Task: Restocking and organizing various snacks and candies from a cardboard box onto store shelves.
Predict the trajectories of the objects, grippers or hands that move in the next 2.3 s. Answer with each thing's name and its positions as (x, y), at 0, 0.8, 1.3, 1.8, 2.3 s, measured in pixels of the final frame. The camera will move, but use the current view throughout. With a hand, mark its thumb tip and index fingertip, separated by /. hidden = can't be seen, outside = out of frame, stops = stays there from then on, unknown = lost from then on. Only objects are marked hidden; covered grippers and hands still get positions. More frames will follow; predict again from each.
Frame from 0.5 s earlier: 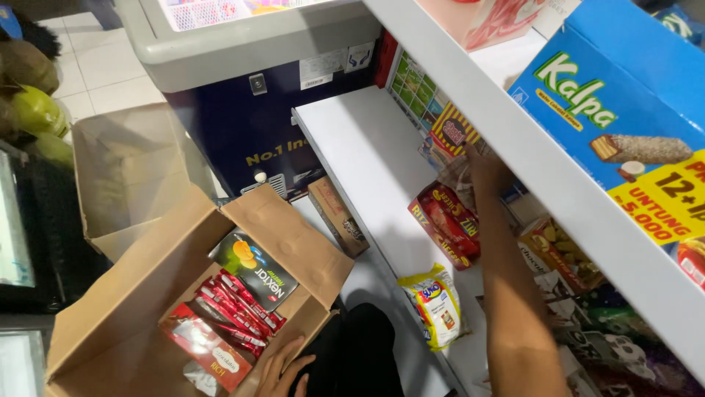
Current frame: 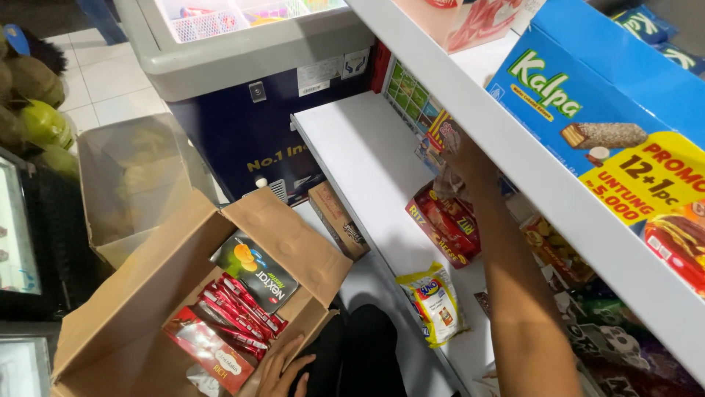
bunch of small pink-and-white snack packets: (449, 182) (437, 169) (459, 180) (447, 231) (448, 262)
right hand: (442, 162)/(458, 127) (431, 144)/(452, 106) (452, 133)/(452, 115) (434, 199)/(445, 197) (432, 222)/(435, 225)

